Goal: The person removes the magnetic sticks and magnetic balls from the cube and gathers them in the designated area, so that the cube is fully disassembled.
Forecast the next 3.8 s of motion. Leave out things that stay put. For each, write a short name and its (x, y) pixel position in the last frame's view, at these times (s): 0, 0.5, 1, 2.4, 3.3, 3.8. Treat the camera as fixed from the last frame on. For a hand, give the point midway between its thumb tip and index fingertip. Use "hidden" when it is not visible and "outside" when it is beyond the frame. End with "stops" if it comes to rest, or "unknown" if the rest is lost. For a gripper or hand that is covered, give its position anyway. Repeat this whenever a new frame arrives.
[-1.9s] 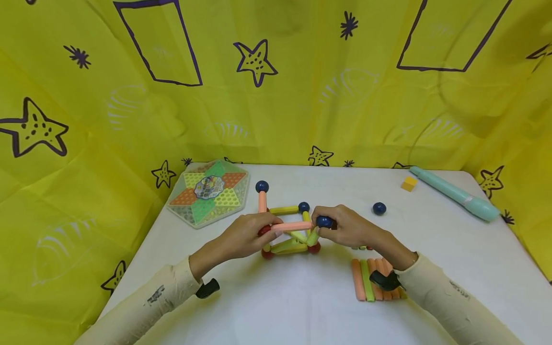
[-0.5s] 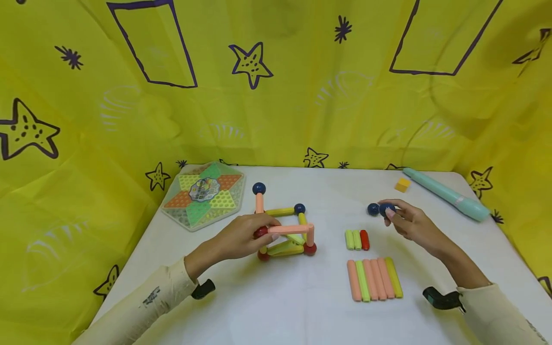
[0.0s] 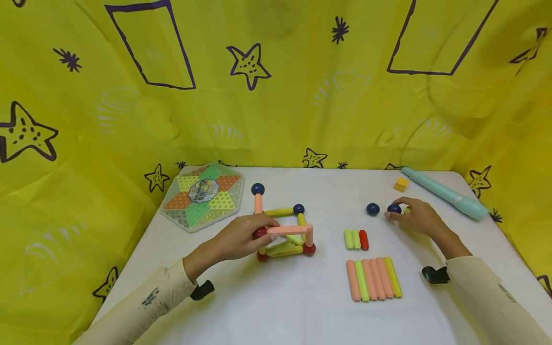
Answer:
short light green magnetic stick: hidden hidden (413, 215) (375, 240) stops
right hand: (394, 210) (391, 209) (411, 210) (376, 244) stops

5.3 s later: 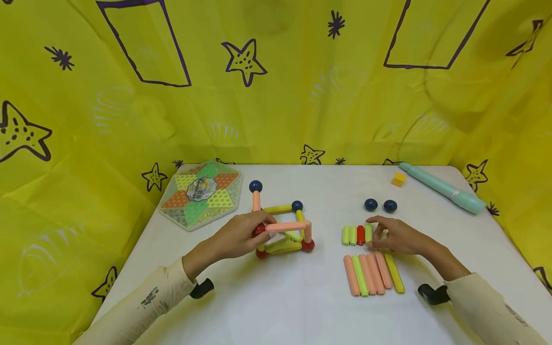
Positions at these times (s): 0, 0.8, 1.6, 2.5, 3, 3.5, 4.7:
long pink magnetic stick: (308, 232) (308, 232) (308, 228) (361, 227) (412, 264) (402, 271) hidden
left hand: (278, 231) (278, 231) (277, 232) (276, 232) (277, 233) (277, 233) (263, 209)
right hand: (372, 235) (329, 228) (313, 239) (365, 224) (414, 253) (410, 269) (294, 233)

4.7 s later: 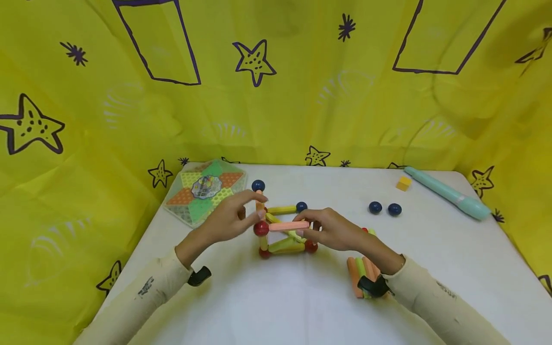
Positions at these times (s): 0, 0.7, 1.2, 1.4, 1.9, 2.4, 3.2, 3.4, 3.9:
long pink magnetic stick: (289, 226) (286, 227) (279, 228) (281, 228) (347, 232) (422, 264) (413, 271) stops
left hand: (270, 209) (272, 183) stops
right hand: (299, 233) (288, 234) (271, 235) (273, 237) (336, 221) (408, 254) (409, 259) (392, 246) (294, 239)

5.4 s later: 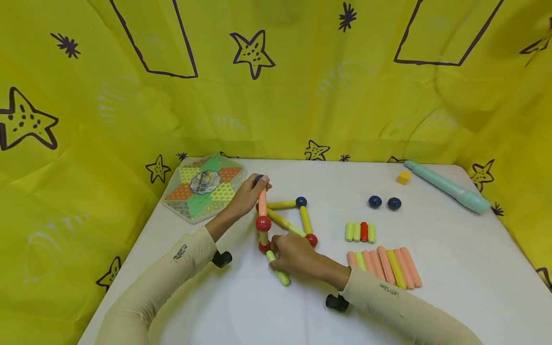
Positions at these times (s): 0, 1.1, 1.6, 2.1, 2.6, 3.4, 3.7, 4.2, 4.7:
long light green magnetic stick: (278, 268) (276, 247) (291, 247) (394, 246) (423, 264) (420, 265) (417, 261) (417, 261) hidden
magnetic stick and ball cube frame: (284, 223) (284, 223) (284, 223) (284, 223) (284, 223) (284, 223) (284, 223) (283, 224) (271, 222)
left hand: (271, 180) (272, 181) (272, 182) (272, 181) (272, 182) (272, 181) (271, 180) (269, 181) (251, 187)
right hand: (275, 261) (276, 249) (289, 252) (383, 236) (413, 251) (421, 246) (407, 238) (321, 239) (309, 226)

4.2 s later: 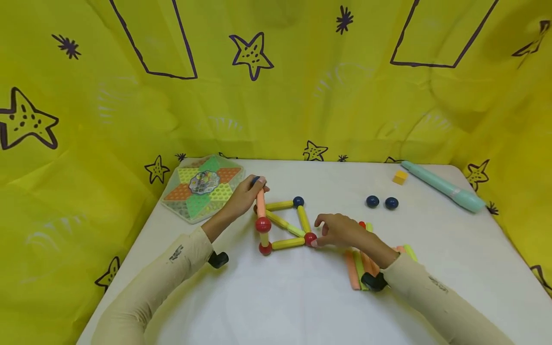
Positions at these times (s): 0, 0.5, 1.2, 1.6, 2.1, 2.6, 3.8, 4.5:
red magnetic ball: (263, 224) (268, 226) (299, 217) (299, 215) stops
magnetic stick and ball cube frame: (282, 222) (271, 221) stops
left hand: (268, 181) (250, 187) (264, 218) stops
right hand: (319, 238) (308, 225) (300, 205) (300, 202) (308, 202) (295, 219) (295, 219) (301, 219)

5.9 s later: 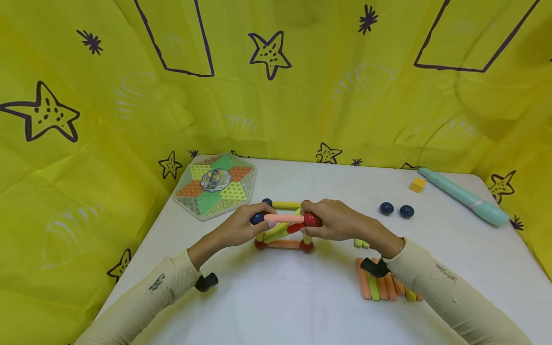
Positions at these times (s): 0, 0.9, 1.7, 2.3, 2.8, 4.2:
red magnetic ball: (312, 219) (313, 219) (313, 220) (326, 212) (400, 194) (419, 211)
right hand: (307, 227) (307, 229) (308, 229) (316, 222) (397, 196) (427, 206)

